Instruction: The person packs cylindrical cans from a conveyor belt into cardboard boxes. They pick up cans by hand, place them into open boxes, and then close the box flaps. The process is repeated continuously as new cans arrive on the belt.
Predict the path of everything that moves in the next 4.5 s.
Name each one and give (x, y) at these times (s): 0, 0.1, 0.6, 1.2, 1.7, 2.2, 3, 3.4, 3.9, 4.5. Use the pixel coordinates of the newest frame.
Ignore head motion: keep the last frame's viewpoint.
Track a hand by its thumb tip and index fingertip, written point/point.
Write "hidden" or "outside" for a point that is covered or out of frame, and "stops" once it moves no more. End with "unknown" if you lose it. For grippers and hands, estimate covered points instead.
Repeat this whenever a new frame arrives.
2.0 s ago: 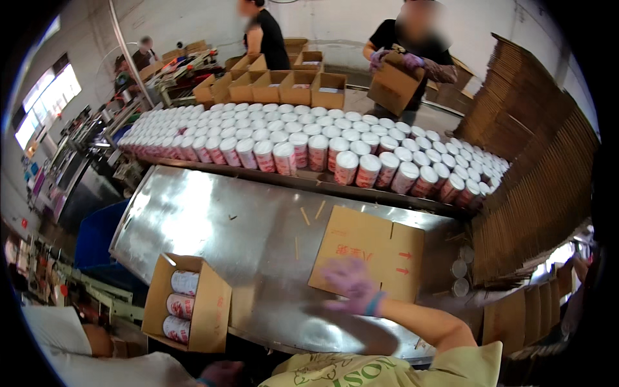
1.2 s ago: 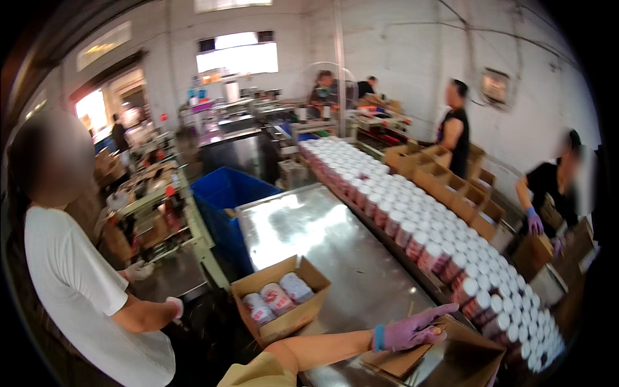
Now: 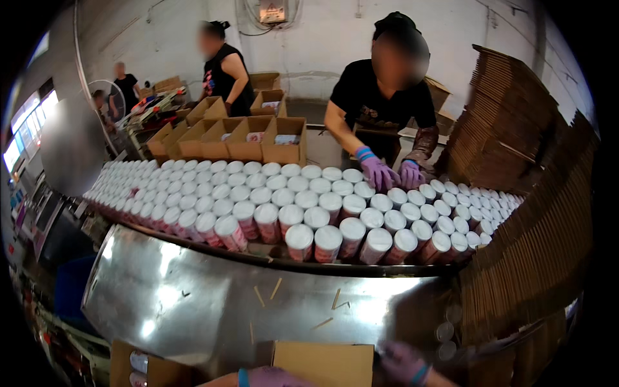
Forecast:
cardboard box of cans: (145, 369) (145, 369) (145, 369) (145, 369) (145, 369) (145, 369) (145, 369) (145, 369) (145, 369) (93, 313)
cardboard box with red print: (322, 365) (314, 357) (314, 357) (314, 357) (314, 357) (314, 357) (292, 352) (243, 385) (245, 359) (141, 324)
bunch of white-lidded cans: (352, 242) (352, 242) (347, 254) hidden hidden hidden hidden hidden hidden hidden
left hand: outside/(314, 383) (321, 339)/(328, 316) (333, 276)/(343, 243) (317, 351)/(312, 352) (356, 243)/(357, 223) (340, 318)/(339, 295) (288, 386)/(288, 381) outside outside (138, 373)/(136, 369)
right hand: (384, 360)/(387, 342) (373, 305)/(379, 277) (359, 268)/(351, 238) (330, 354)/(321, 354) (373, 253)/(370, 224) (361, 324)/(341, 306) (358, 385)/(342, 374) outside outside/(263, 380) (153, 356)/(155, 355)

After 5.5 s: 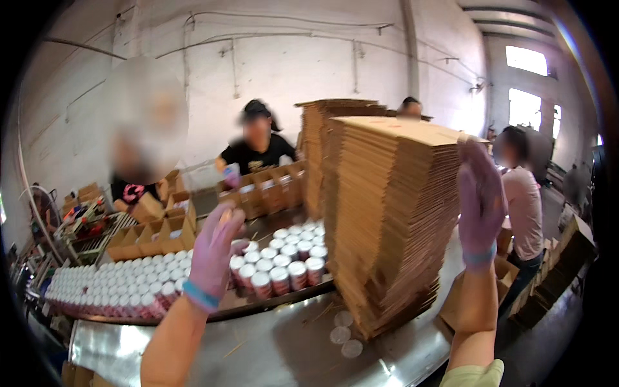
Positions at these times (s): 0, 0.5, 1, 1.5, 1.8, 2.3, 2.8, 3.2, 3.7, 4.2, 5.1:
bundle of flattened boxes: (397, 133) (411, 142) (324, 207) (273, 383) outside (266, 372) stops
cardboard box with red print: hidden hidden hidden hidden hidden outside (225, 376) (228, 375) (237, 384) (243, 370) (243, 370)
left hand: (238, 226)/(241, 210) (392, 135)/(362, 156) (211, 251)/(234, 231) outside outside outside outside/(181, 376) (180, 372)/(163, 343) (192, 382)/(189, 370) (216, 316)/(212, 294) (226, 299)/(225, 278)
right hand: (462, 176)/(470, 148) (491, 128)/(472, 140) (466, 163)/(440, 140) (299, 383)/(307, 355) outside/(315, 368) outside/(308, 372) (239, 357)/(247, 324) (252, 376)/(243, 370) (265, 375)/(253, 360) (239, 305)/(224, 288) (244, 295)/(238, 271)

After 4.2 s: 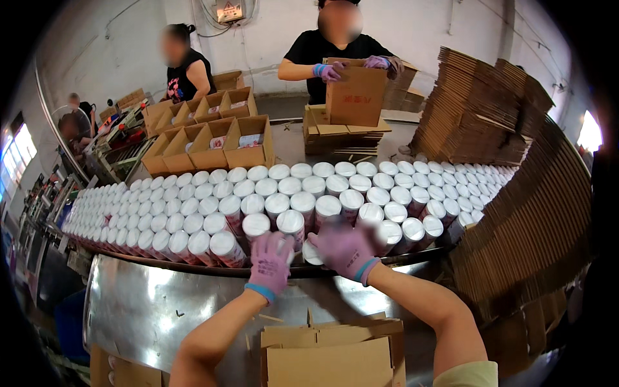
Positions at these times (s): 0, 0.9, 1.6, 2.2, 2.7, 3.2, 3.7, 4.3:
cardboard box with red print: (329, 366) (329, 366) (329, 366) (329, 366) outside outside (142, 379) (142, 379)
cardboard box with red print: hidden hidden hidden hidden hidden hidden (326, 365) outside
left hand: (289, 268)/(291, 237) (309, 244)/(314, 215) (311, 260)/(314, 229) (337, 352)/(323, 339) outside outside outside/(306, 381) outside
right hand: (327, 257)/(314, 232) (337, 242)/(336, 208) (338, 262)/(334, 219) (349, 363)/(336, 343) outside outside outside/(369, 366) (429, 367)/(421, 314)

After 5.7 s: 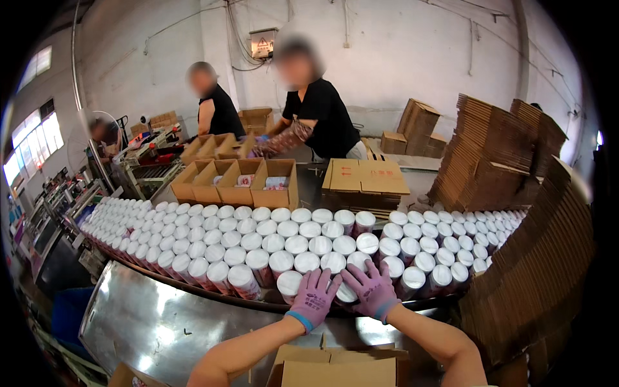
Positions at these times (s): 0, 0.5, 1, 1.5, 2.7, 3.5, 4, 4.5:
cardboard box with red print: (339, 373) (339, 373) (339, 373) (339, 373) outside outside stops
bunch of white-lidded cans: hidden (359, 275) (360, 288) hidden hidden hidden hidden hidden
left hand: (328, 304)/(337, 275) (331, 376)/(325, 368) (361, 306)/(362, 274) (322, 386)/(310, 385) outside outside outside outside
right hand: (352, 306)/(344, 272) (350, 377)/(337, 368) (381, 288)/(372, 262) outside/(323, 381) outside/(154, 385) outside outside/(395, 364) outside

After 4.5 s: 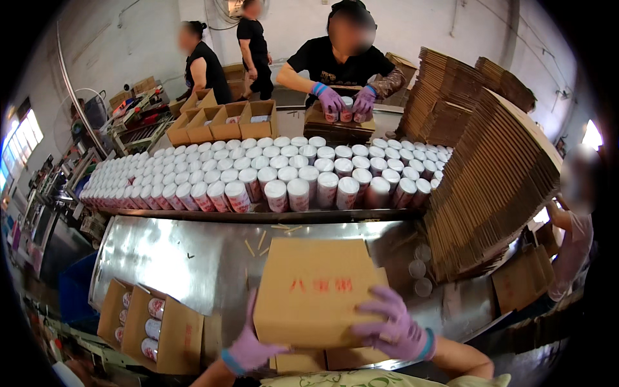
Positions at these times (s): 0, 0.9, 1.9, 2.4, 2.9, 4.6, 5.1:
cardboard box with red print: (317, 292) (328, 289) (328, 289) (328, 289) (328, 289) (171, 335) (156, 315)
left hand: (286, 342)/(266, 296) (307, 209)/(314, 183) (307, 224)/(313, 199) (320, 258)/(317, 258) (312, 220)/(311, 189) (191, 371)/(190, 364) (297, 360)/(303, 337)
right hand: (368, 339)/(356, 325) (331, 212)/(326, 183) (330, 246)/(321, 216) (327, 248)/(322, 250) (332, 200)/(324, 182) (183, 339)/(175, 335) (293, 276)/(307, 262)

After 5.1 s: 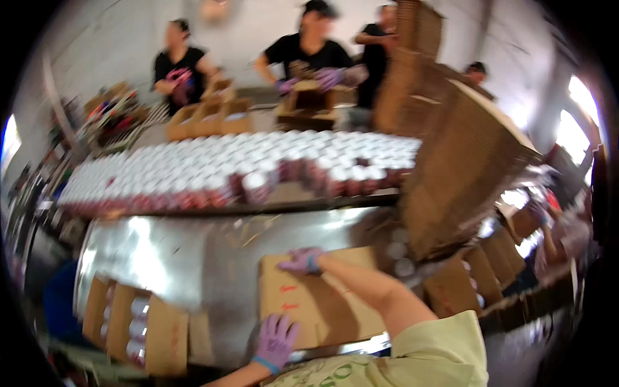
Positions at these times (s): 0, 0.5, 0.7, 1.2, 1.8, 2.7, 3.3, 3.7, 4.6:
cardboard box with red print: (322, 294) (309, 274) (297, 273) (302, 280) (297, 276) (298, 271) (298, 271) (298, 271) (226, 334)
bunch of white-lidded cans: hidden hidden hidden hidden hidden (313, 176) (308, 182) (291, 217) hidden
left hand: (294, 351)/(297, 326) (236, 295)/(237, 296) (231, 276)/(237, 251) (257, 280)/(240, 246) (252, 301)/(245, 278) (278, 234)/(271, 216) (300, 201)/(303, 174) (287, 237)/(280, 224) (204, 361)/(216, 352)
right hand: (280, 266)/(291, 253) (370, 260)/(355, 259) (371, 244)/(353, 222) (350, 280)/(338, 273) (337, 267)/(320, 250) (299, 230)/(288, 208) (317, 199)/(309, 170) (301, 230)/(294, 214) (249, 360)/(230, 354)

